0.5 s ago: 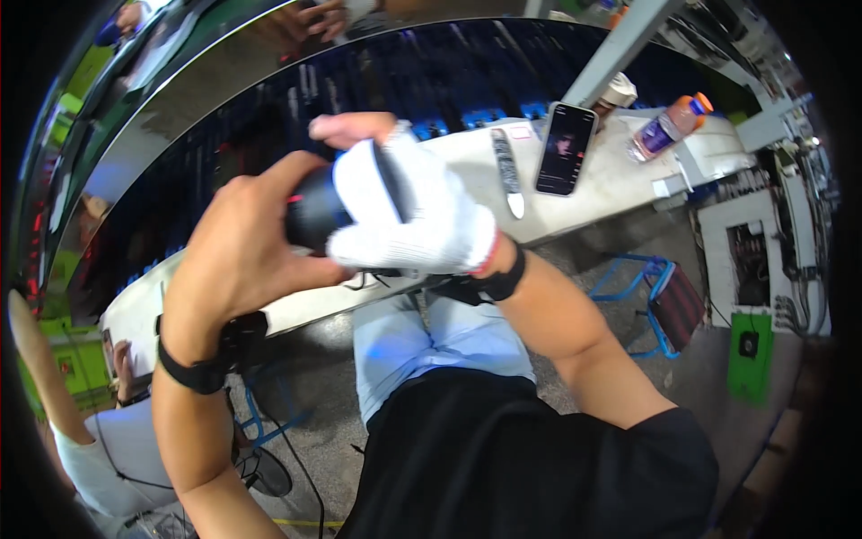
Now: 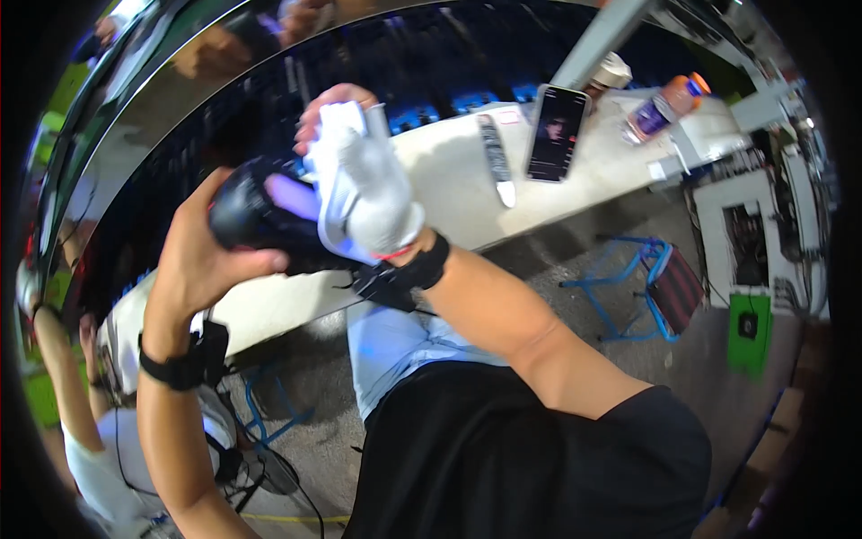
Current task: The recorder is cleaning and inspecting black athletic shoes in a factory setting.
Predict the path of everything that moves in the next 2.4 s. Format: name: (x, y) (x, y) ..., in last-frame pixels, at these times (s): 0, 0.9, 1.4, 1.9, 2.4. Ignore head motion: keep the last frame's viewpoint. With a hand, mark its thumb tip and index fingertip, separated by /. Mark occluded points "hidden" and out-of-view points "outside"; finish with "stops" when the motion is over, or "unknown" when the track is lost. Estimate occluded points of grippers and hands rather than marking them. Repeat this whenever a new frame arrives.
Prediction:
black athletic shoe with red trim and white sole: (280, 216) (440, 192) (441, 278) (323, 305) (340, 291)
left hand: (289, 259)/(264, 180) (423, 234)/(394, 168) (380, 306)/(407, 245) (354, 380)/(292, 303) (347, 364)/(287, 308)
right hand: (352, 129)/(335, 96) (455, 149)/(444, 104) (455, 307)/(490, 253) (371, 323)/(383, 319) (395, 209)/(378, 210)

